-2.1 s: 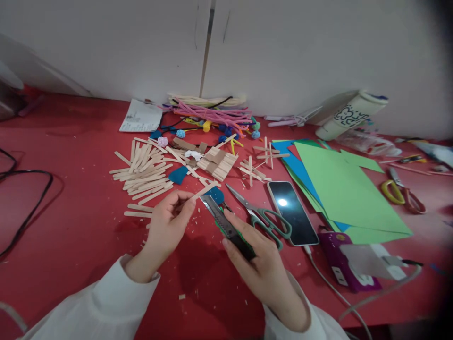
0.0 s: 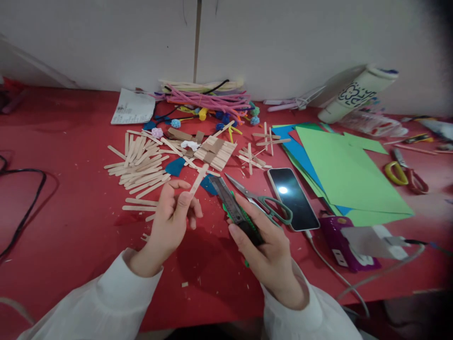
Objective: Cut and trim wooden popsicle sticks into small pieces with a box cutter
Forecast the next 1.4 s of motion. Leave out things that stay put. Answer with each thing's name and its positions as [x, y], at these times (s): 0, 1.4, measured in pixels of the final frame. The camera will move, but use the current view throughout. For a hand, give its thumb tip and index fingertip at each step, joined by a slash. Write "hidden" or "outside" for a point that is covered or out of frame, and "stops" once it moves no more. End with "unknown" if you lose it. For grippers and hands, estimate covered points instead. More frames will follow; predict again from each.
green and black box cutter: [235, 211] [224, 218]
left hand: [191, 188]/[187, 193] [201, 197]/[201, 198]
right hand: [233, 226]/[235, 197] [227, 229]/[220, 204]

